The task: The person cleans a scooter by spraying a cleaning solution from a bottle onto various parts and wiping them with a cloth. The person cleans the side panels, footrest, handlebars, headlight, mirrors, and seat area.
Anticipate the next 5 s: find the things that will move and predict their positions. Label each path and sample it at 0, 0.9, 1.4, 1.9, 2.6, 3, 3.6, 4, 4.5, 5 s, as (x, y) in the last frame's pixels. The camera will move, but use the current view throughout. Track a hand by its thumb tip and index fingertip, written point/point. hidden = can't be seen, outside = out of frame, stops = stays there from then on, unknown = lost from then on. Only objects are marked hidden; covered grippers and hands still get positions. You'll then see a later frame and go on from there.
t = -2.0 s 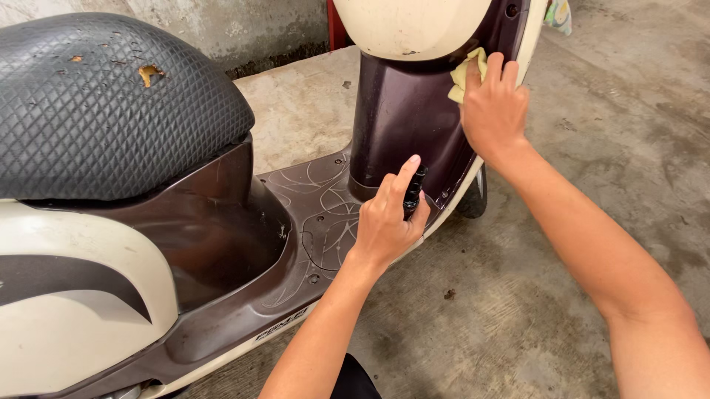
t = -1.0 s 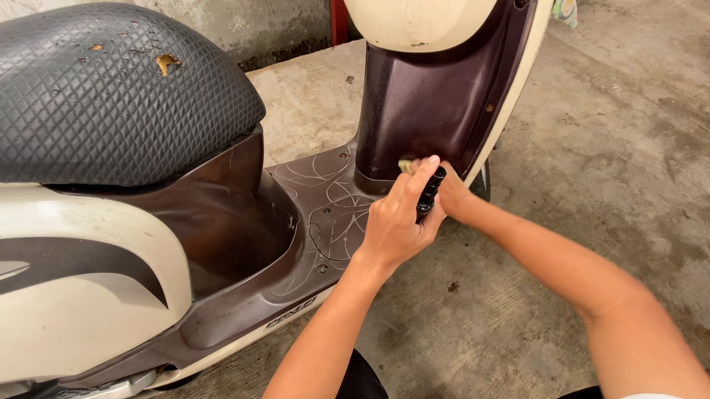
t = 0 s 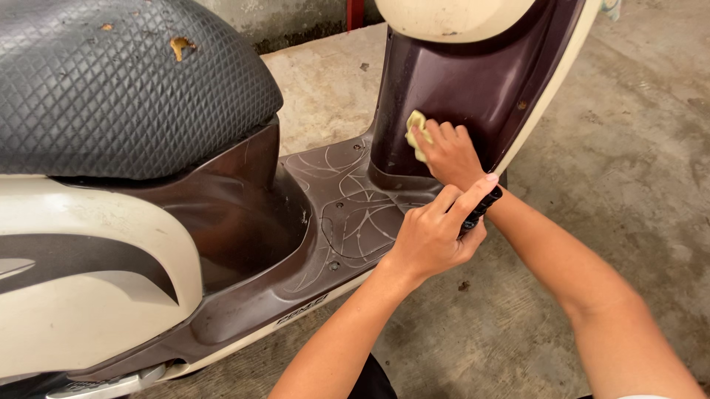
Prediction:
small black spray bottle: (475, 213) (480, 223) (476, 225) (472, 218) (504, 254) (510, 259) (552, 292) (571, 302) (553, 285) (578, 303)
yellow cloth: (418, 133) (442, 83) (427, 72) (425, 119) (481, 117) (446, 198) (425, 190) (386, 182) (403, 194) (386, 238)
left hand: (475, 218)/(490, 176) (481, 229)/(497, 189) (478, 232)/(490, 189) (474, 226)/(483, 186) (506, 262)/(536, 227) (519, 264)/(543, 236) (545, 284)/(594, 292) (574, 302)/(621, 306) (564, 292)/(595, 280) (567, 292)/(632, 306)
right hand: (430, 148)/(415, 123) (442, 105)/(441, 67) (430, 96)/(422, 60) (442, 127)/(428, 106) (497, 139)/(492, 114) (452, 207)/(455, 194) (425, 202)/(433, 188) (402, 197)/(384, 184) (413, 205)/(400, 191) (395, 249)/(386, 230)

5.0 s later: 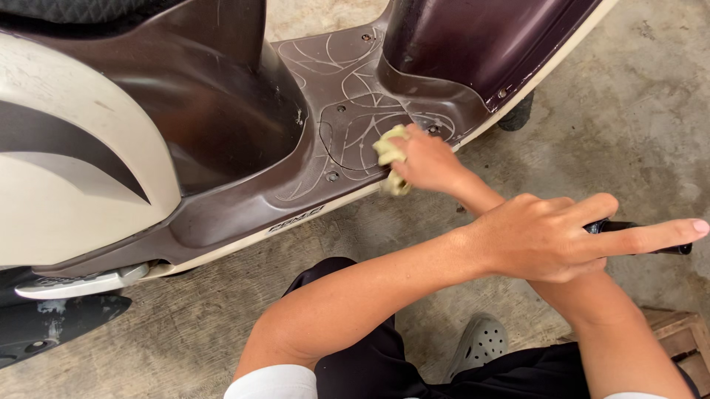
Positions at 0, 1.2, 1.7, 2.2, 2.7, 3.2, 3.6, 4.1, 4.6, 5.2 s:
small black spray bottle: (610, 235) hidden hidden hidden (354, 189) (376, 193) (318, 281) (328, 260) (320, 258) (334, 284)
yellow cloth: (392, 153) (389, 169) (345, 185) (436, 172) (362, 201) (368, 218) (449, 168) (384, 244) (353, 222) (352, 201)
right hand: (401, 166)/(393, 145) (389, 176)/(379, 162) (351, 184)/(340, 170) (425, 181)/(418, 168) (362, 206)/(351, 203) (372, 226)/(355, 228) (442, 176)/(434, 167) (395, 249)/(370, 249) (363, 223)/(342, 222) (357, 206)/(340, 198)

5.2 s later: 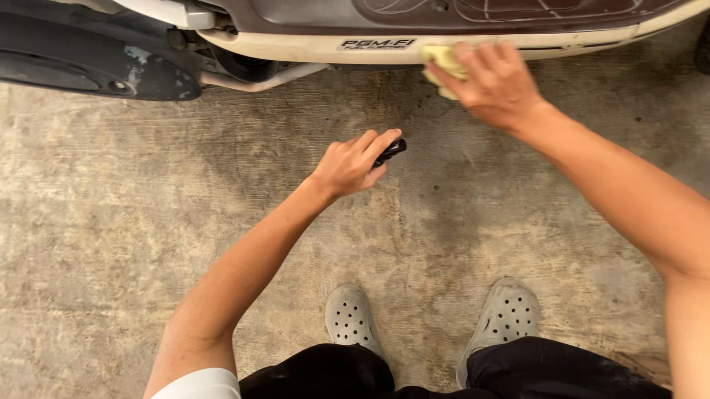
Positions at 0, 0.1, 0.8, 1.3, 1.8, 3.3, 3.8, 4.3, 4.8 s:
small black spray bottle: (385, 154) (385, 157) (389, 166) (395, 169) (384, 172) hidden hidden hidden hidden
yellow cloth: (444, 67) (395, 70) (426, 59) (599, 63) (596, 50) hidden hidden hidden hidden
left hand: (382, 163)/(395, 129) (383, 166)/(394, 134) (386, 175)/(398, 147) (395, 174)/(409, 149) (387, 176)/(399, 155) unknown
right hand: (446, 75)/(431, 56) (396, 78)/(383, 61) (434, 62)/(410, 46) (577, 76)/(593, 50) (594, 59)/(593, 34) unknown

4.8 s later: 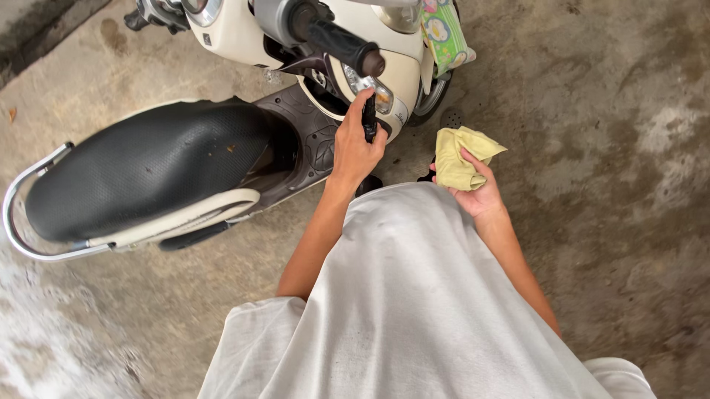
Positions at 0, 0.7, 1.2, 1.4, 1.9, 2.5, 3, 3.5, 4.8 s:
small black spray bottle: (369, 120) (384, 90) (362, 100) (347, 105) (335, 89) (325, 99) (328, 105) (326, 104) (319, 103)
yellow cloth: (464, 157) (537, 86) (471, 89) (405, 53) (399, 85) (395, 51) (362, 56) (376, 61) (341, 52)
left hand: (379, 125)/(367, 88) (391, 82)/(362, 63) (374, 93)/(360, 84) (359, 95)/(342, 89) (351, 75)/(342, 63) (333, 63)/(329, 56) (337, 63)/(335, 61) (339, 66)/(337, 69) (317, 60)/(321, 60)
right hand: (465, 149)/(448, 144) (537, 78)/(515, 80) (471, 90)/(468, 66) (409, 63)/(407, 24) (402, 87)/(402, 71) (396, 70)/(400, 34) (374, 84)/(367, 38) (364, 85)/(379, 48) (351, 96)/(347, 51)

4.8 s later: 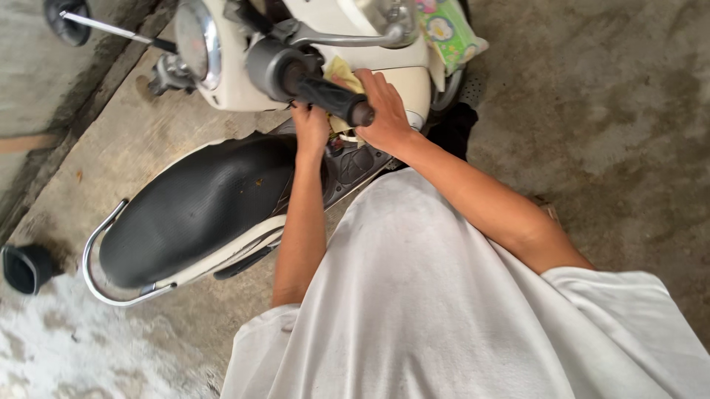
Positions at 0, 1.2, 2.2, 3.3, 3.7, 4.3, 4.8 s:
small black spray bottle: (331, 135) (336, 140) (326, 93) (327, 88) (325, 85) (327, 87) (330, 101)
yellow cloth: (343, 82) (401, 93) (395, 74) (393, 60) (382, 92) (336, 40) (346, 52)
left hand: (321, 95)/(325, 94) (336, 83)/(326, 86) (340, 84)/(325, 80) (342, 83)/(327, 78) (340, 83)/(327, 76) (340, 81)/(336, 91) (342, 84)/(336, 93)
right hand: (361, 122)/(349, 80) (395, 106)/(399, 97) (390, 88)/(400, 69) (391, 79)/(390, 55) (390, 108)/(388, 72) (355, 76)/(337, 21) (366, 83)/(345, 29)

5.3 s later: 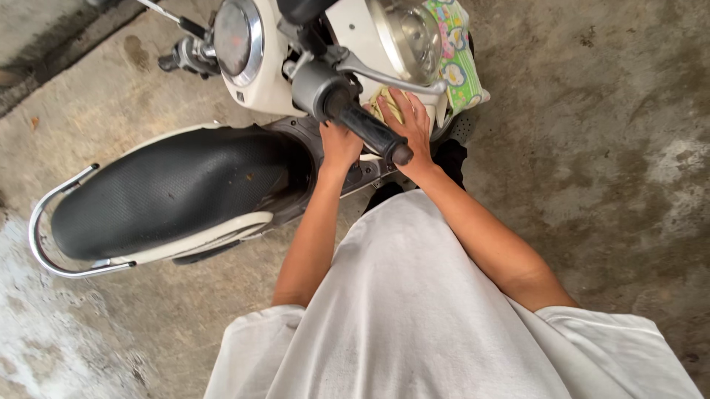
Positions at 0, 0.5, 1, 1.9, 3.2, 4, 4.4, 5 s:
small black spray bottle: (352, 138) (352, 153) (384, 211) (442, 131) (431, 58) (409, 139) (412, 127) (410, 120)
yellow cloth: (387, 107) (377, 141) (405, 159) (509, 111) outside (368, 44) (360, 28) (366, 54)
left hand: (365, 111)/(359, 107) (364, 144)/(363, 151) (390, 196)/(395, 202) (453, 123)/(417, 117) (429, 44)/(394, 47) (417, 121)/(394, 120) (418, 109)/(396, 111) (417, 103)/(395, 103)
right hand: (380, 131)/(382, 97) (389, 142)/(381, 118) (413, 168)/(393, 147) (506, 107)/(498, 92) outside (389, 64)/(356, 36) (379, 51)/(351, 42) (389, 59)/(364, 61)

